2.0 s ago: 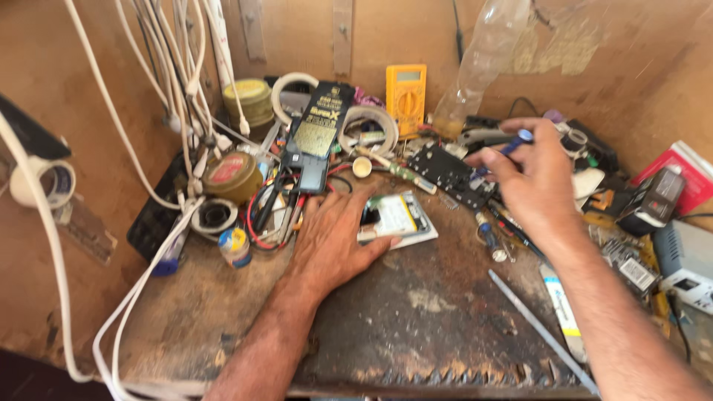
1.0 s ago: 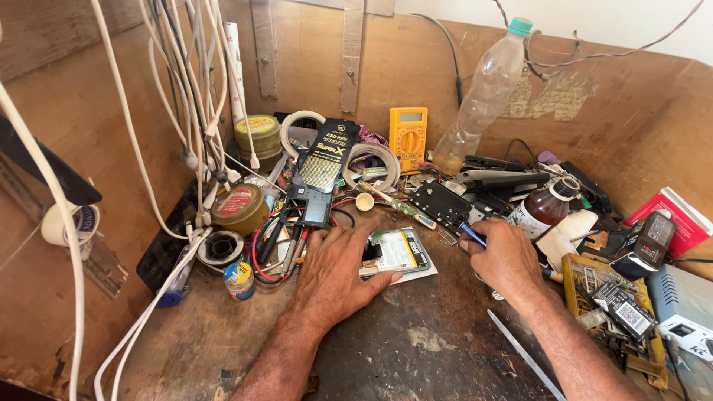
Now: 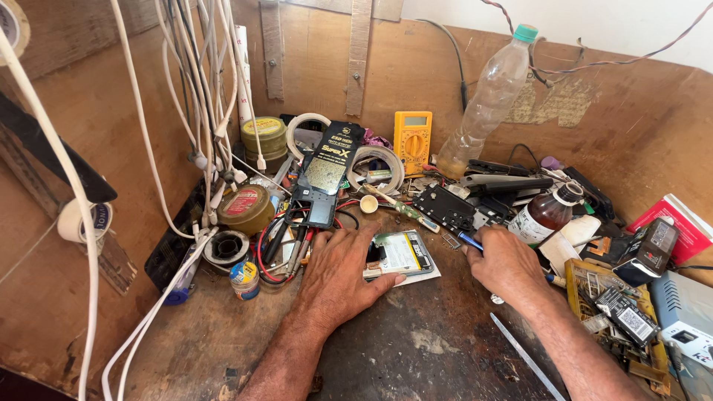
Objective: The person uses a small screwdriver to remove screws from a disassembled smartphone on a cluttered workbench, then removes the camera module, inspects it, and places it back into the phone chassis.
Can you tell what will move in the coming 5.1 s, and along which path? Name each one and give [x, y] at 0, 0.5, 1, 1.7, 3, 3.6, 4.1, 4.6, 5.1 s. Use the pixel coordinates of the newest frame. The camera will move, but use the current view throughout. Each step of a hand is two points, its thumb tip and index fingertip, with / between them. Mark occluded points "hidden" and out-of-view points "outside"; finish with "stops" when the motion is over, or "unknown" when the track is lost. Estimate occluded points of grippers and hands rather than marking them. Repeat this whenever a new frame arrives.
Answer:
small blue screwdriver: [475, 244] [469, 249] [456, 251] [440, 230] stops
right hand: [469, 257]/[478, 249] [455, 261]/[465, 253] [440, 266]/[450, 253] [426, 235]/[437, 230] [427, 240]/[433, 238] stops

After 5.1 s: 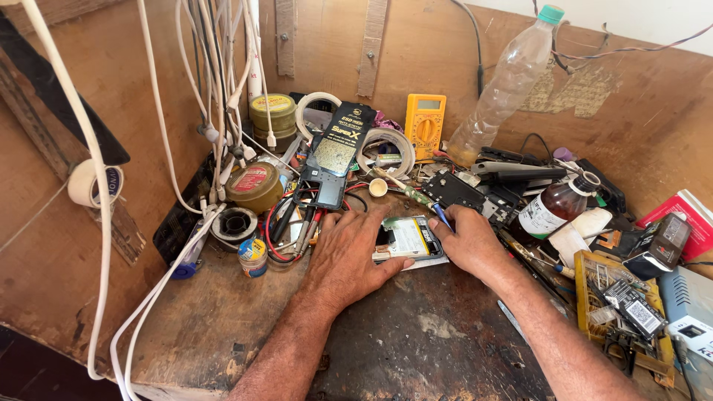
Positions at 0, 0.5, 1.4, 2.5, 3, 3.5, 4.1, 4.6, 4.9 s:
small blue screwdriver: [444, 219] [446, 219] [486, 193] [466, 210] [464, 209] [452, 201] stops
right hand: [432, 223]/[441, 227] [433, 224]/[443, 227] [478, 189]/[480, 187] [465, 203]/[475, 182] [462, 201]/[469, 184] [438, 201]/[453, 193] [438, 200]/[462, 184] [441, 205]/[455, 184] [438, 204]/[454, 186]

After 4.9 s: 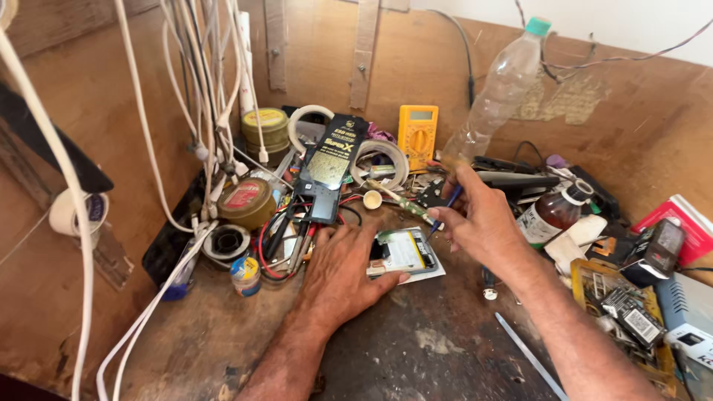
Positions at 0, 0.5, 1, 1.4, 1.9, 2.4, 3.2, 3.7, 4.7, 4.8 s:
small blue screwdriver: [447, 206] [447, 207] [460, 207] [482, 229] [466, 233] [463, 225] [445, 252] stops
right hand: [433, 213]/[449, 196] [433, 210]/[447, 197] [452, 203]/[463, 188] [463, 236]/[472, 227] [447, 244]/[455, 230] [450, 230]/[458, 223] [432, 256]/[440, 244] [432, 260]/[439, 248] stops

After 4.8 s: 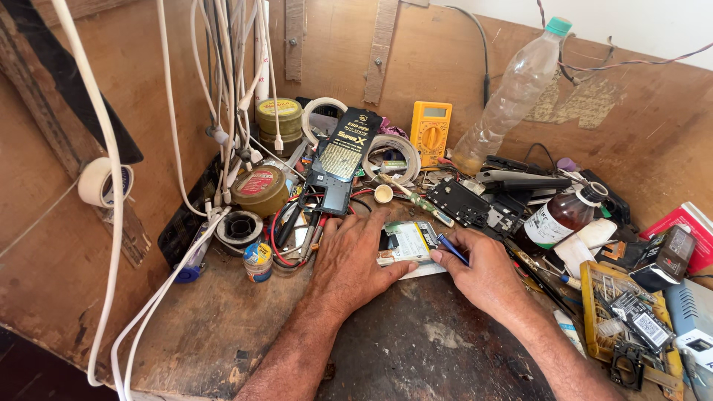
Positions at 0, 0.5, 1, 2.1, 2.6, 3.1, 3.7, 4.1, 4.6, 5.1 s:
small blue screwdriver: [455, 251] [460, 243] [456, 248] [464, 249] [479, 224] [482, 234] [479, 235] [475, 236] [466, 227] [465, 226]
right hand: [434, 256]/[443, 249] [440, 249]/[449, 243] [436, 253]/[445, 245] [443, 251]/[456, 248] [473, 225]/[473, 214] [483, 230]/[489, 210] [478, 232]/[487, 215] [469, 231]/[482, 218] [450, 229]/[461, 209] [444, 232]/[468, 215]

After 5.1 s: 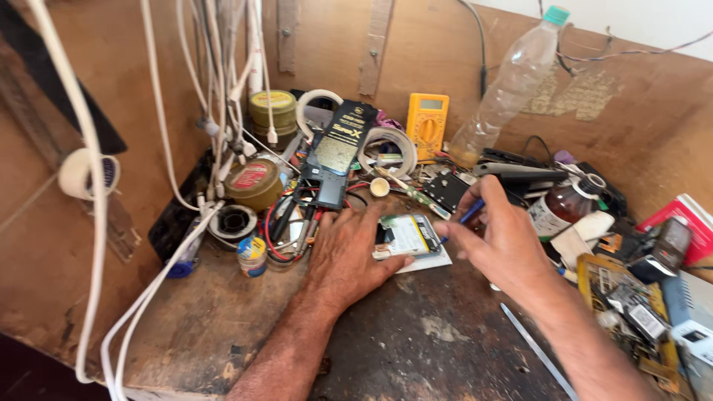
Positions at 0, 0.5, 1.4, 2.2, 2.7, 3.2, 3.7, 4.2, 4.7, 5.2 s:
small blue screwdriver: [462, 219] [460, 219] [458, 223] [508, 272] [502, 277] [505, 280] [445, 239] [420, 245] [458, 238] [428, 231]
left hand: [408, 264]/[385, 204] [408, 265]/[386, 204] [404, 268]/[381, 206] [403, 273]/[379, 211] [399, 265]/[384, 211] [409, 269]/[385, 201] [408, 271]/[388, 206] [404, 271]/[388, 208] [409, 272]/[394, 206] [369, 278]/[346, 256]
right hand: [441, 226]/[465, 209] [442, 221]/[467, 212] [441, 224]/[456, 212] [509, 261]/[530, 241] [503, 266]/[519, 248] [497, 265]/[508, 247] [429, 238]/[435, 212] [422, 251]/[419, 226] [430, 259]/[440, 216] [408, 282]/[412, 212]

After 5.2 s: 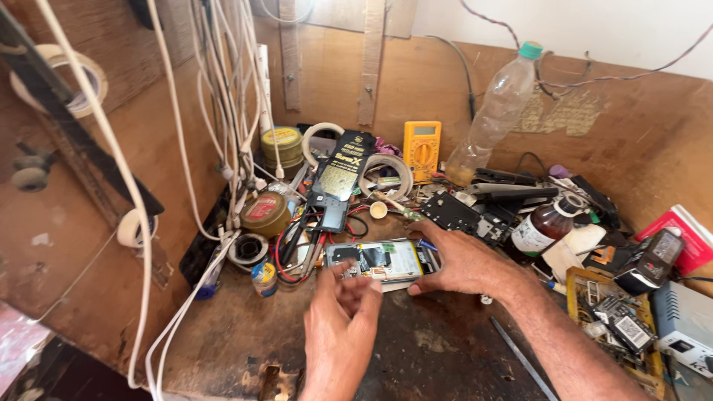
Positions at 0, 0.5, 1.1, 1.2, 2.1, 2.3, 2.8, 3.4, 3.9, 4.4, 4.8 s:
small blue screwdriver: [429, 246] [422, 238] [456, 259] [460, 260] [445, 297] [463, 302] [499, 250] [476, 245] [467, 250] [467, 254] [449, 267]
disassembled smartphone: [381, 261] [381, 269] [410, 283] [412, 280] [390, 261] [389, 261] [381, 252] stops
white paper card: [399, 286] [399, 286] [447, 325] [448, 325] [411, 273] [410, 273] [399, 265] stops
left hand: [373, 292]/[353, 272] [389, 296]/[378, 301] [396, 295]/[403, 283] [392, 288]/[395, 272] [397, 294]/[364, 240] [401, 301]/[365, 246] [379, 284]/[359, 235] [382, 268]/[362, 235] stops
right hand: [411, 295]/[414, 228] [410, 246]/[406, 223] [440, 267]/[452, 264] [441, 266]/[454, 268] [420, 295]/[420, 299] [446, 276]/[442, 285] [481, 258]/[484, 255] [459, 252]/[469, 247] [454, 265]/[469, 262] [452, 261]/[460, 253] [429, 277]/[441, 267]

